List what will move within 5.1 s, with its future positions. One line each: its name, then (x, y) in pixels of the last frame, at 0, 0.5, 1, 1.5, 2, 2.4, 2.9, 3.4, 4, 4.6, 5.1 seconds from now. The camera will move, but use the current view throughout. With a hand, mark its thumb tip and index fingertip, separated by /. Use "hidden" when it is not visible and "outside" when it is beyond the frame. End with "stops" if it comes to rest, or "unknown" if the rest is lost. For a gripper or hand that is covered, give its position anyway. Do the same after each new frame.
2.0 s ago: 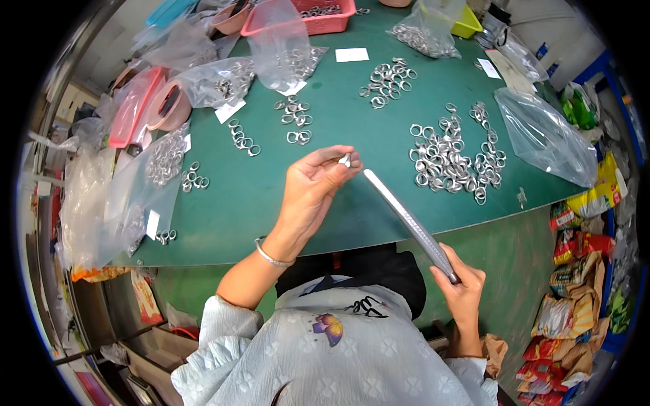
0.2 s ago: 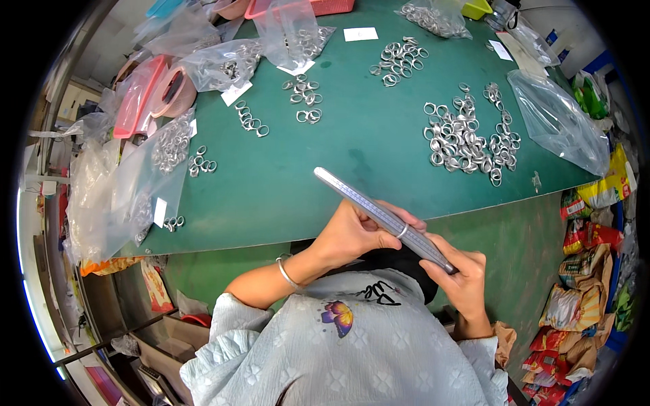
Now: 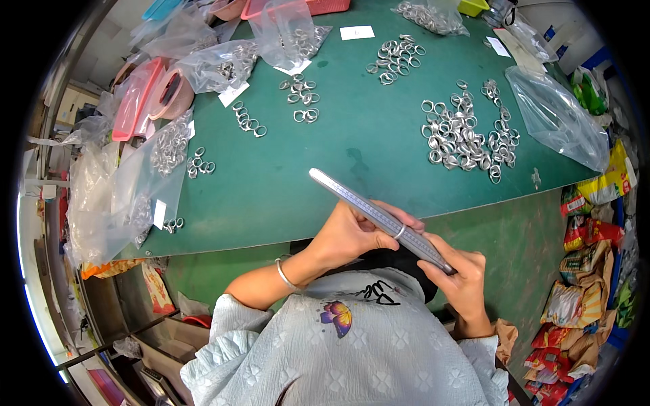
tapered metal ring sizing stick: (384, 219) (405, 213) (443, 197) (484, 181) (481, 185) (429, 205) (410, 214) (401, 219) (399, 220) (396, 201) (400, 195)
silver ring: (400, 232) (282, 145) (249, 127) (246, 115) stops
silver ring: (427, 131) (427, 131) (427, 131) (427, 131) (414, 131) (389, 155) (411, 217) (403, 221) (401, 224) (379, 202) (241, 166)
left hand: (403, 249)/(408, 221) (292, 146)/(289, 135) (261, 130)/(257, 120) (348, 129)/(351, 107) (414, 138)/(417, 123) (383, 162)/(391, 147) (405, 227)/(411, 205) (403, 238)/(410, 213) (402, 241)/(408, 217) (380, 206)/(387, 192) (251, 168)/(245, 159)
right hand: (421, 263)/(428, 232) (431, 255)/(440, 228) (458, 243)/(465, 223) (483, 230)/(490, 215) (478, 237)/(484, 222) (447, 253)/(454, 230) (434, 261)/(445, 234) (429, 264)/(441, 235) (430, 264)/(440, 235) (420, 244)/(427, 218) (425, 232)/(426, 211)

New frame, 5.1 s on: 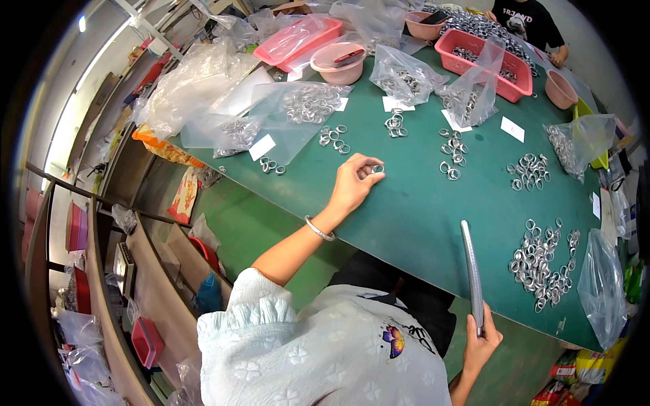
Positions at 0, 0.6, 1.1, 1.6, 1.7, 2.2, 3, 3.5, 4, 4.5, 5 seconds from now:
tapered metal ring sizing stick: (474, 277) (471, 277) (520, 287) (540, 312) (536, 311) (488, 294) (475, 289) (478, 289) (477, 286) (469, 286) (463, 277)
silver ring: (378, 170) (304, 173) (289, 164) stops
silver ring: (530, 224) (530, 224) (530, 224) (529, 219) (522, 216) (500, 250) (488, 301) (489, 295) (488, 290) (477, 291) (470, 280)
left hand: (381, 176)/(381, 165) (310, 177)/(305, 170) (414, 200)/(416, 174) (523, 225)/(532, 219) (522, 220)/(526, 213) (495, 247)/(502, 241) (480, 303)/(487, 296) (481, 297)/(484, 291) (477, 295)/(485, 286) (469, 298)/(478, 291) (462, 287)/(471, 278)
right hand: (472, 316)/(484, 301) (469, 318)/(482, 303) (500, 325)/(511, 316) (513, 343)/(521, 336) (510, 342)/(518, 335) (478, 335)/(492, 322) (467, 336)/(488, 320) (469, 336)/(491, 320) (469, 333)/(491, 317) (463, 330)/(482, 314) (461, 321)/(477, 305)

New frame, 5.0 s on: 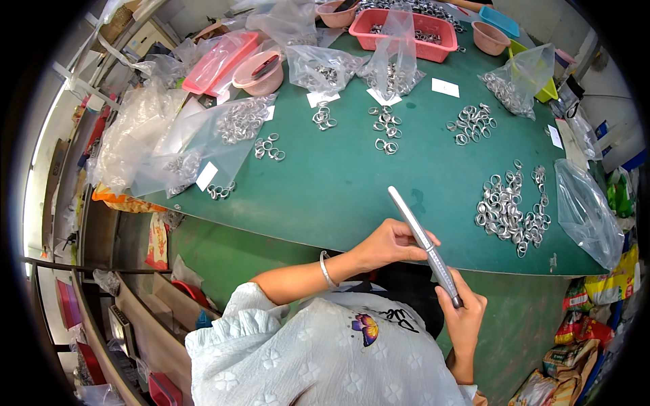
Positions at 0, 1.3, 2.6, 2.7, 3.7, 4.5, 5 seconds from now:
tapered metal ring sizing stick: (428, 246) (463, 242) (455, 257) (455, 259) (435, 261) (447, 257) (441, 254)
silver ring: (430, 248) (287, 157) stops
silver ring: hidden hidden (448, 203) (447, 206) (452, 261) (399, 183) (310, 166)
left hand: (427, 256)/(435, 245) (333, 169)/(328, 145) (433, 206)/(440, 185) (432, 213)/(440, 189) (436, 271)/(445, 252) (397, 189)/(401, 176) (316, 172)/(311, 161)
right hand: (439, 290)/(450, 270) (466, 285)/(476, 270) (460, 302)/(471, 283) (460, 304)/(472, 285) (447, 307)/(465, 284) (454, 298)/(469, 281) (451, 293)/(462, 275)

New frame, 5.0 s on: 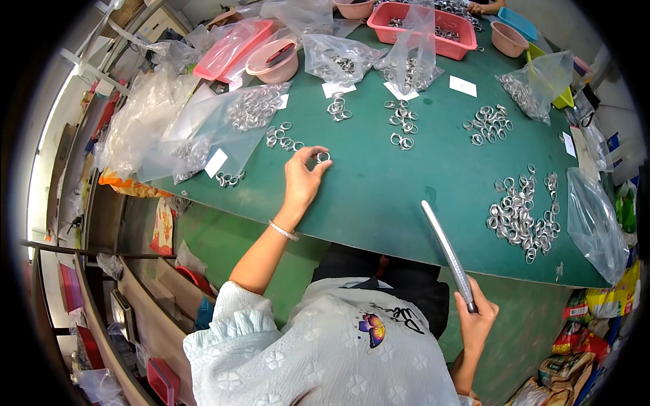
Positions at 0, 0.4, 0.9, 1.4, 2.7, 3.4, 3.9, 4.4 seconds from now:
tapered metal ring sizing stick: (451, 255) (450, 254) (441, 253) (424, 260) (439, 247) (520, 259) (464, 257) (452, 265)
silver ring: (323, 157) (319, 161) (270, 171) (393, 217) (246, 172) stops
silver ring: (500, 185) (500, 185) (500, 185) (500, 185) hidden (496, 177) (463, 196) (461, 271)
left hand: (328, 164)/(323, 152) (326, 166)/(321, 155) (277, 174)/(274, 165) (393, 227)/(398, 208) (249, 175)/(240, 167) (499, 189)/(495, 178) (460, 203)/(464, 183) (453, 277)/(466, 262)
right hand: (458, 295)/(470, 277) (456, 294)/(468, 276) (450, 291)/(461, 273) (437, 302)/(451, 281) (451, 288)/(461, 271) (499, 300)/(508, 289) (466, 301)/(477, 284) (458, 313)/(472, 292)

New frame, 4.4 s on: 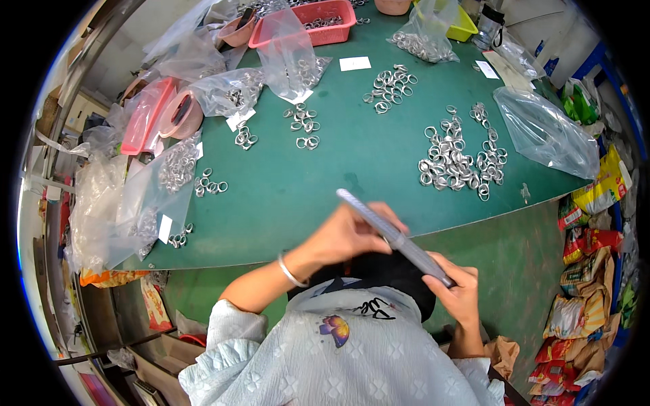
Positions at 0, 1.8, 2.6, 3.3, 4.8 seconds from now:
tapered metal ring sizing stick: (396, 238) (418, 221) (482, 203) (469, 189) (438, 199)
silver ring: (399, 242) (366, 120) (367, 111) (368, 103) (368, 103)
silver ring: hidden hidden hidden (407, 123) (413, 167)
left hand: (394, 250)/(403, 230) (371, 126)/(365, 114) (401, 115)/(406, 102) (401, 122)/(406, 124) (403, 167)/(412, 172)
right hand: (424, 280)/(429, 254) (434, 260)/(440, 244) (476, 246)/(483, 232) (465, 240)/(470, 223) (443, 253)/(448, 234)

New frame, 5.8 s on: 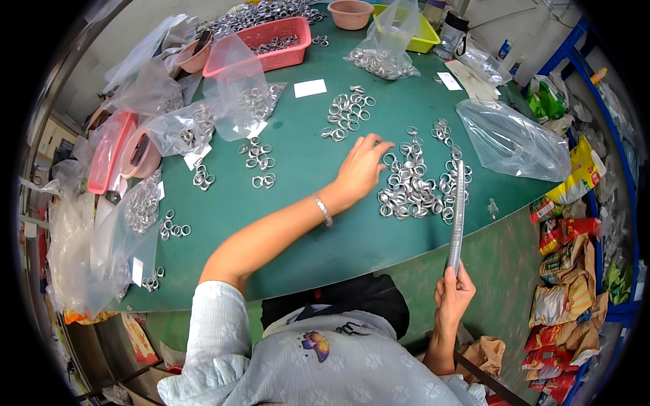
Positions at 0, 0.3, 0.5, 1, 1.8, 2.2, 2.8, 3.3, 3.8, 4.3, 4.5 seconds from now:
tapered metal ring sizing stick: (458, 218) (450, 218) (439, 218) (387, 248) (375, 249) (363, 255) (376, 243) (436, 234) (458, 226) (421, 231) (403, 243)
silver ring: (389, 158) (387, 157) (369, 158) (349, 191) (394, 275) (386, 274) (331, 187) (330, 136) hidden hidden hidden
silver ring: (411, 131) (411, 131) (411, 131) (411, 131) (411, 131) (411, 131) (411, 131) (411, 131) (410, 130) (391, 164) (377, 191)
left hand: (384, 163)/(390, 150) (383, 155)/(391, 150) (371, 160)/(379, 156) (343, 192)/(352, 180) (388, 285)/(395, 259) (380, 285)/(392, 260) (328, 190)/(330, 177) (339, 144)/(330, 129) (414, 131)/(408, 126) (379, 162)/(386, 157) (369, 190)/(376, 185)
right hand: (449, 267)/(450, 253) (442, 267)/(445, 253) (433, 269)/(436, 253) (404, 290)/(408, 271) (394, 297)/(406, 274) (390, 299)/(402, 274) (396, 286)/(408, 267) (437, 274)/(446, 260) (452, 269)/(460, 258) (424, 281)/(431, 263) (412, 290)/(419, 272)

